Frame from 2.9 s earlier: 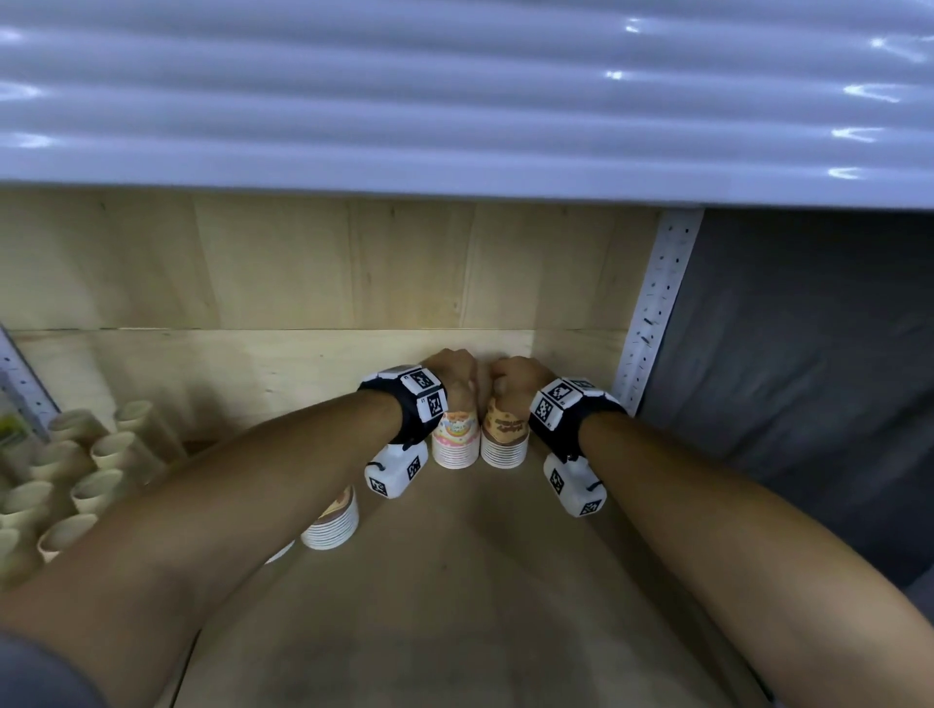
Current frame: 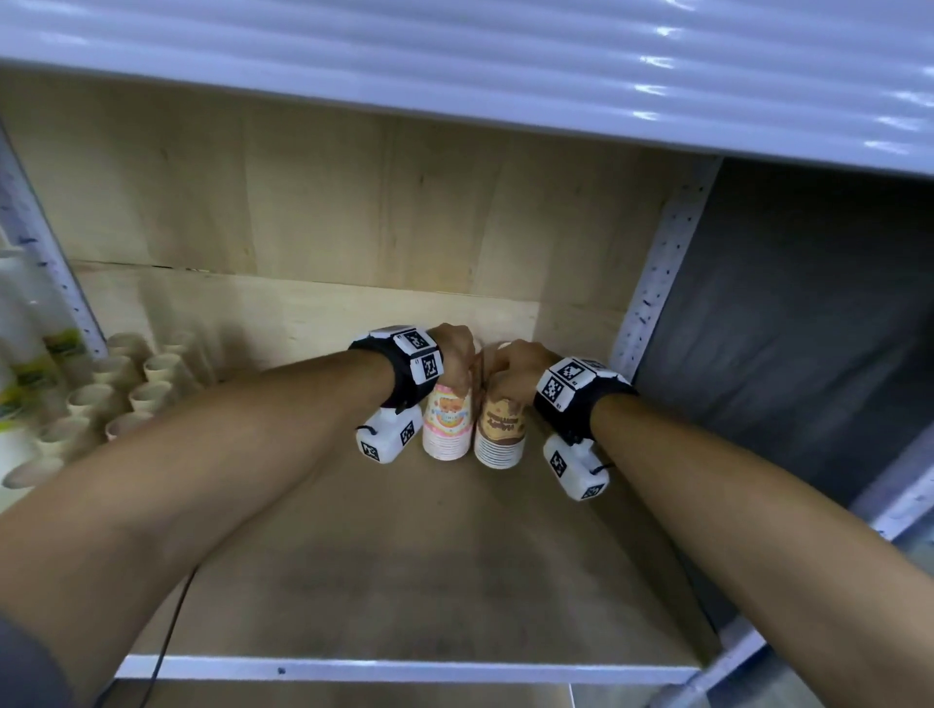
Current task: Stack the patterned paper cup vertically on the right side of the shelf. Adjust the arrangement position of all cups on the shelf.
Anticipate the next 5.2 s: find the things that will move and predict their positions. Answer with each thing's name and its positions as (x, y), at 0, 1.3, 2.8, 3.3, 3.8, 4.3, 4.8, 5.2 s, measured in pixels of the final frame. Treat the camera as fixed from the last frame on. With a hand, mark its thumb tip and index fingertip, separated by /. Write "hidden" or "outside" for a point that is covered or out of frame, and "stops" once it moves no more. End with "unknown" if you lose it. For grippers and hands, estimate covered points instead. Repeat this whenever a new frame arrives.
pink patterned cup stack: (448, 422) (458, 417) (420, 430) stops
brown patterned cup stack: (501, 431) (509, 426) (461, 425) stops
tan paper cup stack: hidden hidden (11, 600) (57, 588) (205, 480) (307, 389) (325, 365) (325, 366)
tan paper cup stack: hidden hidden (95, 582) (149, 565) (280, 465) (356, 392) (366, 368) (361, 370)
left hand: (464, 383)/(465, 371) (466, 374)/(465, 340) (54, 501)/(65, 474) (98, 481)/(101, 459) (231, 402)/(232, 392) (316, 343)/(328, 337) (338, 324)/(344, 316) (341, 316)/(348, 315)
right hand: (485, 387)/(490, 386) (487, 374)/(502, 371) (81, 498)/(101, 464) (142, 472)/(156, 449) (277, 398)/(287, 379) (361, 352)/(373, 343) (379, 331)/(381, 323) (367, 321)/(371, 318)

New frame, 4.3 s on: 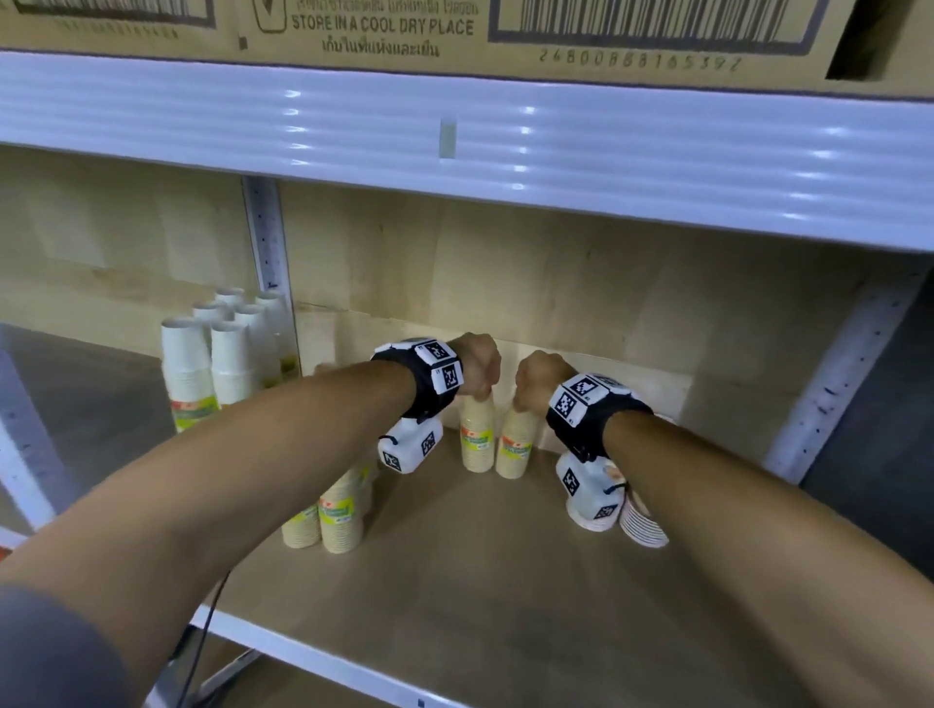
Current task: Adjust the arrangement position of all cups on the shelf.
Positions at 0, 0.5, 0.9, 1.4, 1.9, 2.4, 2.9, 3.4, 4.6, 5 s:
tan paper cup stack: (477, 432) (485, 413) (483, 413) (480, 408) (461, 396) stops
tan paper cup stack: (515, 441) (517, 421) (512, 423) (510, 420) (509, 411) (507, 402) (506, 392) stops
tan paper cup stack: (301, 524) (301, 524) (301, 524) (301, 524) (301, 524) (301, 524) (276, 502) (288, 507) (447, 396) (449, 404)
tan paper cup stack: (341, 512) (341, 512) (341, 512) (341, 512) (341, 512) (341, 512) (330, 503) (344, 507) (509, 435) (510, 438)
left hand: (481, 390)/(491, 386) (495, 375)/(498, 368) (497, 368)/(501, 367) (482, 369)/(489, 347) (398, 368)/(398, 350) (303, 424)/(297, 418) (302, 451)/(302, 437) (312, 451)/(318, 437) (458, 361)/(453, 360) (467, 365)/(462, 362)
right hand: (516, 403)/(529, 397) (530, 385)/(530, 378) (519, 375)/(520, 372) (518, 370)/(520, 370) (422, 378)/(425, 372) (325, 437)/(339, 427) (313, 456)/(322, 436) (336, 454)/(345, 439) (512, 391)/(518, 387) (512, 395)/(518, 389)

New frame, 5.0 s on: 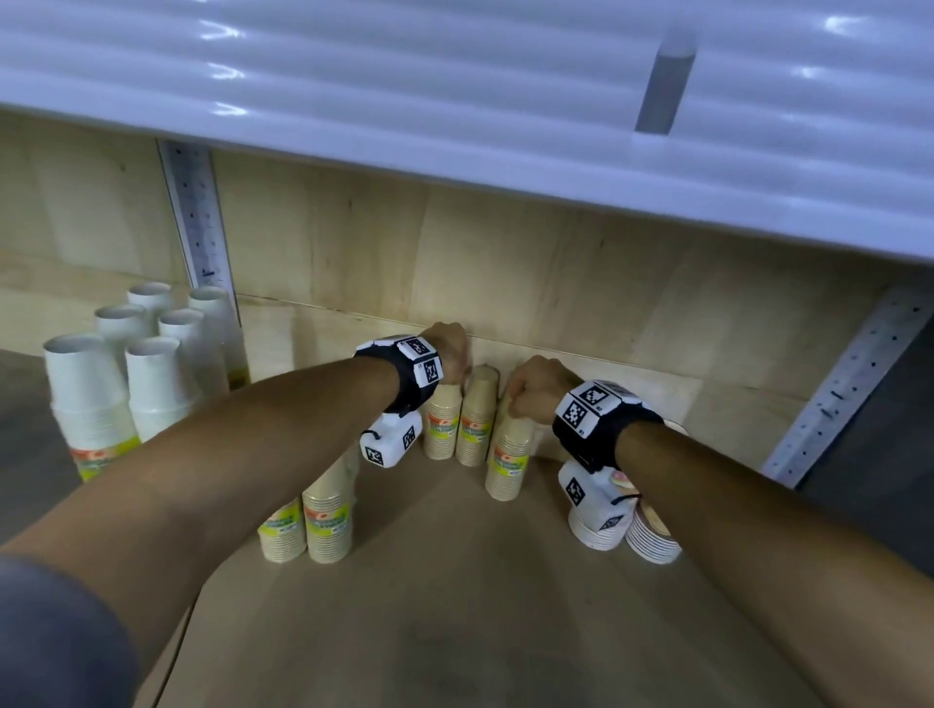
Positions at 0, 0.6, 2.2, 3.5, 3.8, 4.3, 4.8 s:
tan paper cup stack: (509, 454) (506, 458) hidden (492, 501) stops
tan paper cup stack: (282, 530) (282, 530) (265, 522) (431, 458) (432, 451) (433, 445) (432, 463)
tan paper cup stack: (328, 515) (328, 515) (321, 519) (471, 463) (471, 456) stops
left hand: (458, 372)/(451, 368) (438, 352)/(438, 340) (273, 464)/(287, 456) (448, 403)/(452, 399) (445, 403)/(445, 395) (456, 393)/(459, 384) (421, 378)/(424, 365)
right hand: (514, 407)/(518, 399) (502, 397)/(503, 389) (304, 470)/(313, 455) (468, 421)/(468, 406) (470, 417)/(469, 404) (469, 410)/(470, 396) (440, 392)/(453, 379)

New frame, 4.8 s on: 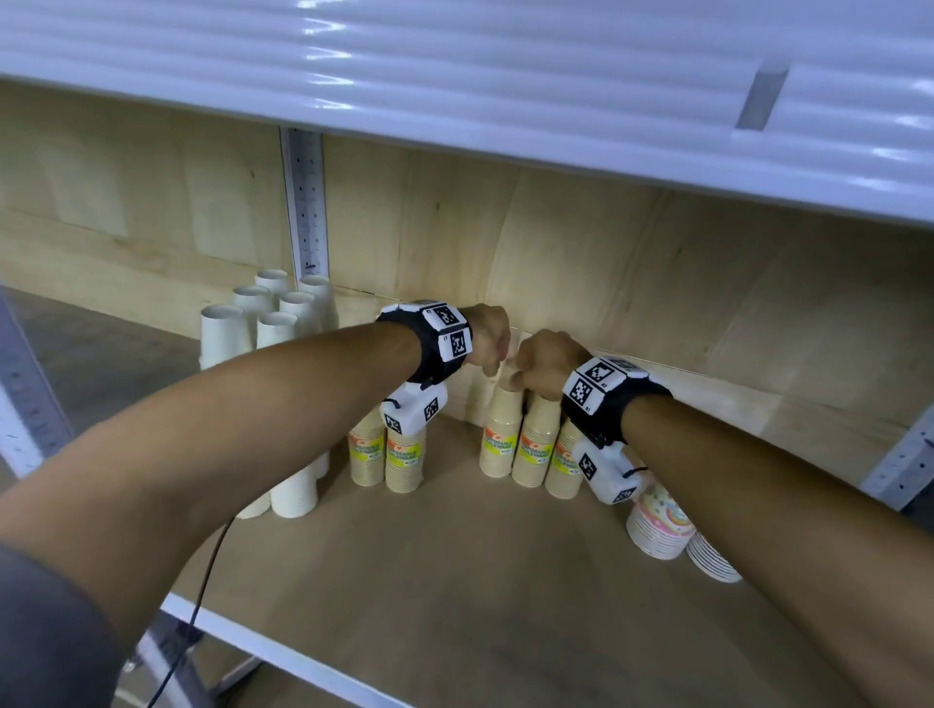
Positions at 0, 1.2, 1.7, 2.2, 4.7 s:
tan paper cup stack: (536, 439) (551, 399) stops
tan paper cup stack: (366, 448) hidden (411, 467) (506, 483) (521, 494)
tan paper cup stack: (404, 457) (401, 452) (454, 471) (549, 492) (560, 517)
right hand: (509, 383)/(521, 373) (396, 408)/(401, 402) (452, 414)/(453, 403) (550, 433)/(552, 423) (404, 387)/(410, 358)

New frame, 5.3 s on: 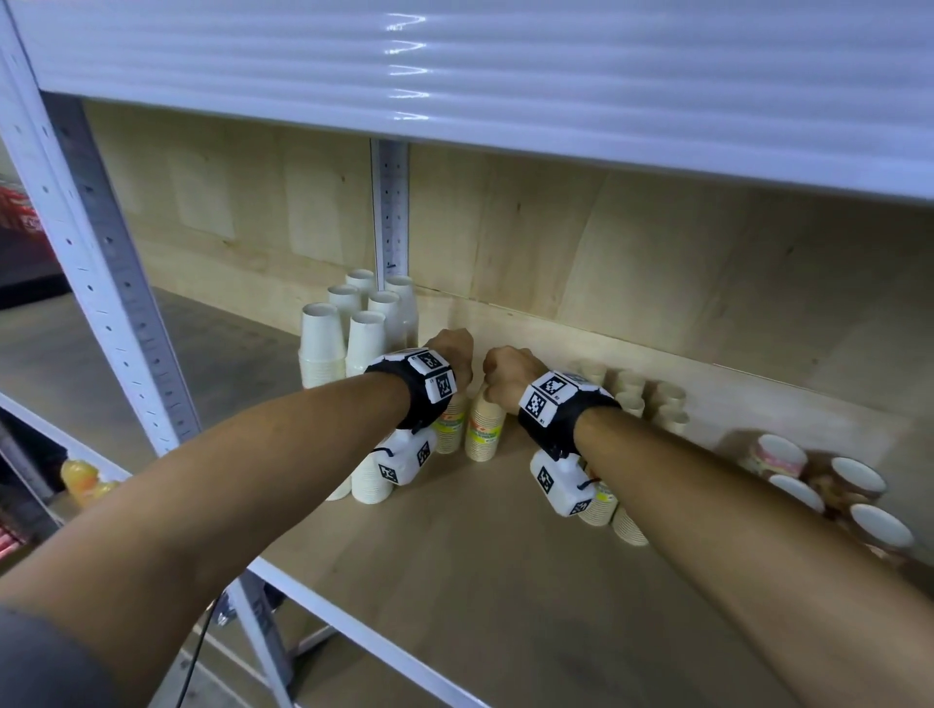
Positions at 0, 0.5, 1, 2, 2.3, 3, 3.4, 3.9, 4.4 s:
tan paper cup stack: (451, 423) (493, 443) (542, 466) (565, 465) stops
tan paper cup stack: (485, 426) (529, 457) (591, 512) (600, 505) stops
tall white cup stack: (325, 391) (325, 391) (325, 391) (325, 391) (325, 391) (325, 391) (295, 429) (306, 428) (410, 405)
tall white cup stack: (369, 406) (369, 406) (369, 406) (369, 406) (369, 406) (369, 406) (308, 465) (307, 471) (445, 423)
right hand: (490, 389)/(490, 380) (532, 415)/(535, 400) (597, 463)/(599, 441) (611, 470)/(612, 447) (591, 419)/(606, 405) (381, 310)/(398, 292) (343, 331)/(357, 322) (357, 344)/(366, 326) (464, 326)/(481, 311)

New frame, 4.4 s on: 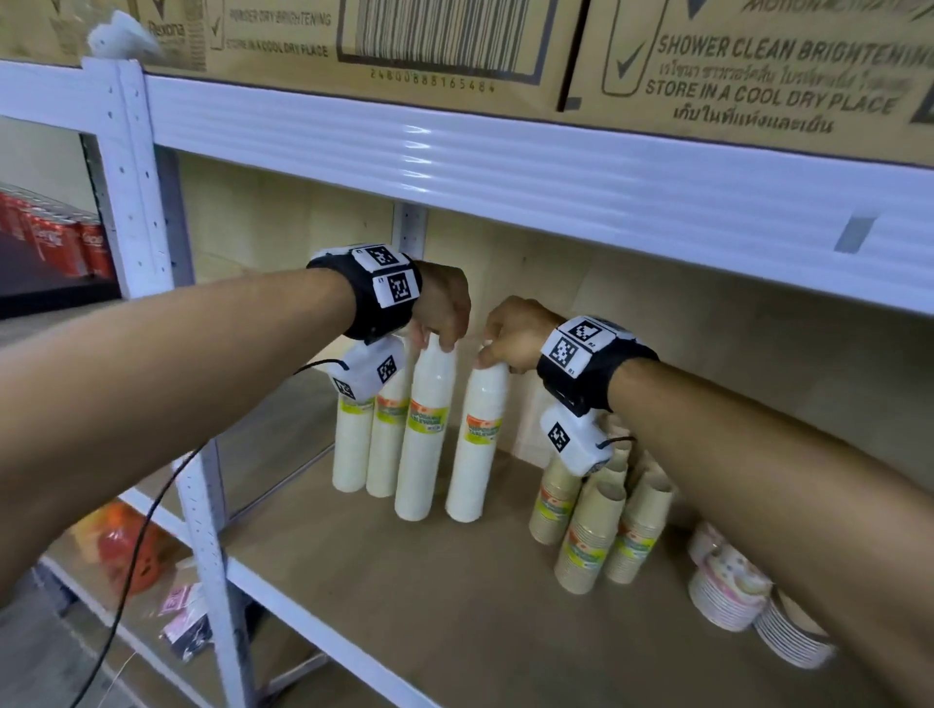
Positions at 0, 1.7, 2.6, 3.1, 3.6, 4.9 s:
tall white cup stack: (425, 429) hidden (465, 433) (465, 433) (465, 433) hidden
tall white cup stack: (476, 438) (485, 361) (417, 390) (417, 390) (417, 390) hidden
tall white cup stack: (352, 431) (352, 431) (352, 408) (353, 410) (418, 401) (474, 393)
tall white cup stack: (387, 435) (387, 435) (375, 411) (371, 412) (434, 404) (487, 382)
right hand: (475, 362)/(489, 350) (504, 311)/(512, 297) (377, 344)/(390, 337) (386, 345)/(398, 339) (453, 344)/(471, 332) (520, 352)/(535, 347)

